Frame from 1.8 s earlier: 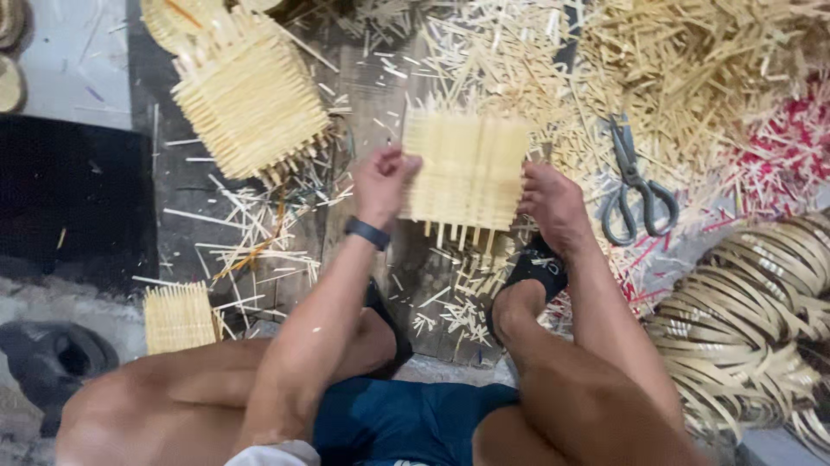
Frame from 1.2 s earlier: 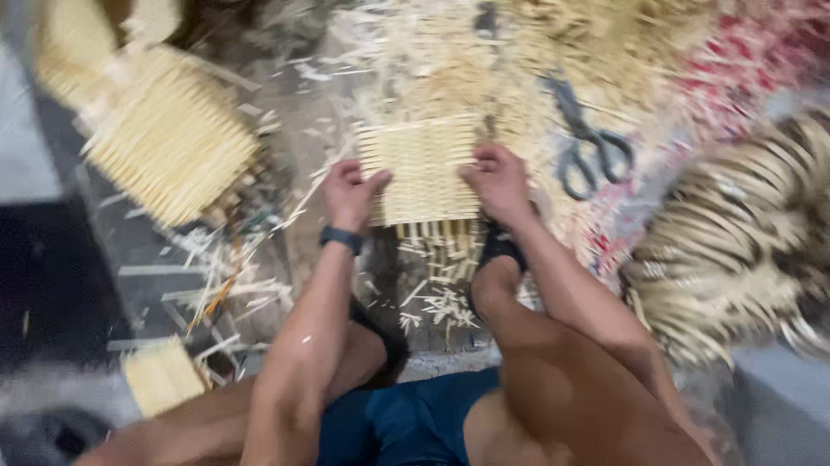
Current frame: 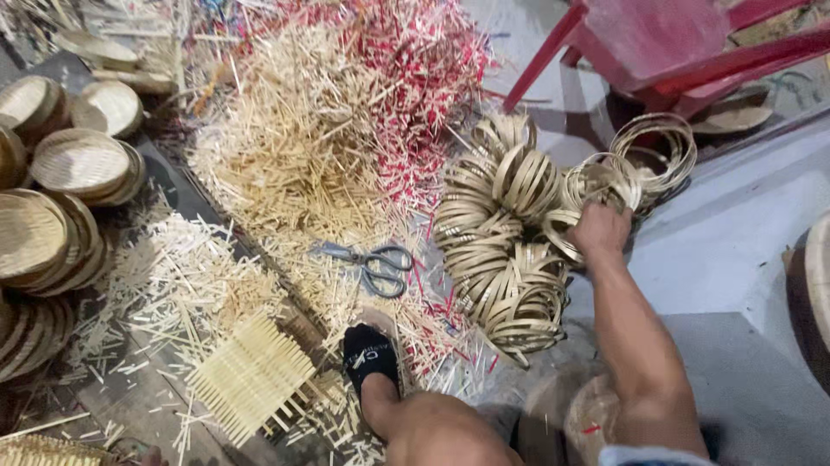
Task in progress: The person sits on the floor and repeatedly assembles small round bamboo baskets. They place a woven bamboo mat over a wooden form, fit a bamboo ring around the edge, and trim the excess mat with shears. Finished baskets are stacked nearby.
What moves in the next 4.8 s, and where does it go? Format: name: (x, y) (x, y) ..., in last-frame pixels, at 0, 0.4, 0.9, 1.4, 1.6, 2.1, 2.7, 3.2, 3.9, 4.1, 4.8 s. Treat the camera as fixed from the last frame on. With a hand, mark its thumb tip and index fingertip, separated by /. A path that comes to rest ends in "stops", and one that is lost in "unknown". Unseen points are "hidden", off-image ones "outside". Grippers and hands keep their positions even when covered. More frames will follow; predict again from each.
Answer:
bunch of bamboo rings: (590, 207) (434, 235) (401, 228) (400, 238) stops
single bamboo ring: hidden hidden hidden hidden hidden hidden (399, 247) (287, 335) (190, 403) (219, 414) (243, 373)
left hand: (161, 402)/(133, 413) (155, 414)/(129, 423) (147, 461)/outside (147, 441)/(122, 447) (152, 442)/(124, 449) (151, 444)/(121, 451) (150, 447)/(125, 451) (218, 329)/(251, 315) (97, 427)/(142, 394) (130, 413)/(152, 417) (202, 396)/(202, 396)
right hand: (576, 227)/(583, 220) (451, 215)/(449, 203) (399, 235)/(399, 231) (403, 252)/(408, 231) (398, 245)/(400, 223) (382, 265)/(371, 254) (422, 219)/(408, 212) (316, 317)/(315, 309) (197, 347)/(205, 359) (217, 342)/(228, 369) (268, 347)/(272, 337)

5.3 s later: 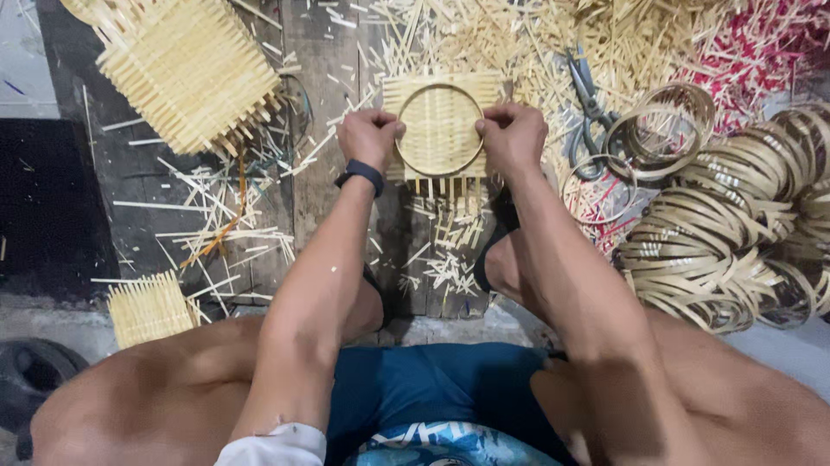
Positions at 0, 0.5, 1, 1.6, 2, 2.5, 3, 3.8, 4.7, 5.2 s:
woven bamboo mat: (441, 127) (441, 127) (441, 127) (441, 127) (441, 127) (441, 127) (446, 127) (477, 126) (479, 111) (472, 109)
single bamboo ring: (441, 129) (438, 129) (435, 129) (447, 132) (441, 128) (441, 127) (437, 128) (466, 130) (468, 121) (464, 115)
metal shears: (593, 114) (593, 114) (593, 114) (593, 114) (593, 114) (593, 114) (593, 114) (593, 114) (589, 116) (577, 145)
round wooden form: (535, 183) (535, 183) (535, 183) (535, 183) (535, 183) (535, 183) (535, 183) (535, 183) (447, 144) (452, 138)
left hand: (400, 125)/(392, 118) (402, 119)/(394, 111) (407, 114)/(398, 110) (450, 84)/(452, 73) (447, 70)/(442, 71) (449, 67)/(441, 81) (428, 68)/(410, 82) (459, 180)/(464, 169) (481, 152)/(457, 93) (467, 152)/(466, 85)
right hand: (481, 122)/(487, 114) (479, 115)/(477, 116) (475, 116)/(483, 108) (439, 154)/(439, 181) (444, 146)/(454, 171) (464, 84)/(482, 110) (485, 83)/(487, 88) (569, 159)/(570, 152) (594, 162)/(610, 146) (568, 182)/(567, 173)

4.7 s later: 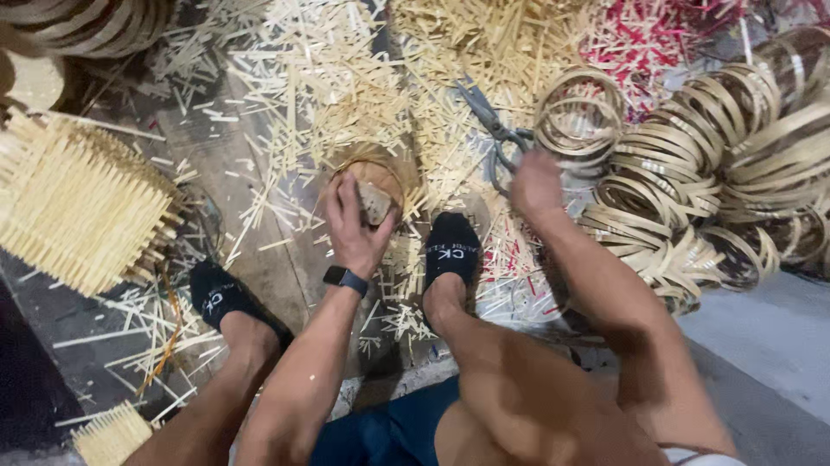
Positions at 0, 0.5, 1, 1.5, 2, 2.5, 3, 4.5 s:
single bamboo ring: (368, 190) (364, 184) (385, 178) (374, 174) (376, 177) (377, 184) (368, 179) (374, 183)
metal shears: (501, 135) (491, 170) (453, 178) (458, 159) (450, 152) stops
round wooden form: (371, 195) (373, 187) (397, 180) (389, 178) (390, 180) (388, 185) (379, 179) (382, 184)
left hand: (392, 213)/(346, 169) (382, 213)/(352, 160) (411, 204)/(368, 161) (400, 197)/(361, 154) (383, 207)/(371, 159) (383, 212)/(390, 169) (386, 202)/(354, 157) (394, 212)/(395, 174)
right hand: (515, 180)/(527, 161) (491, 212)/(491, 200) (463, 200)/(492, 184) (461, 178)/(494, 155) (470, 168)/(490, 145) (467, 169)/(483, 147) (466, 163)/(482, 146) (471, 162)/(486, 155)

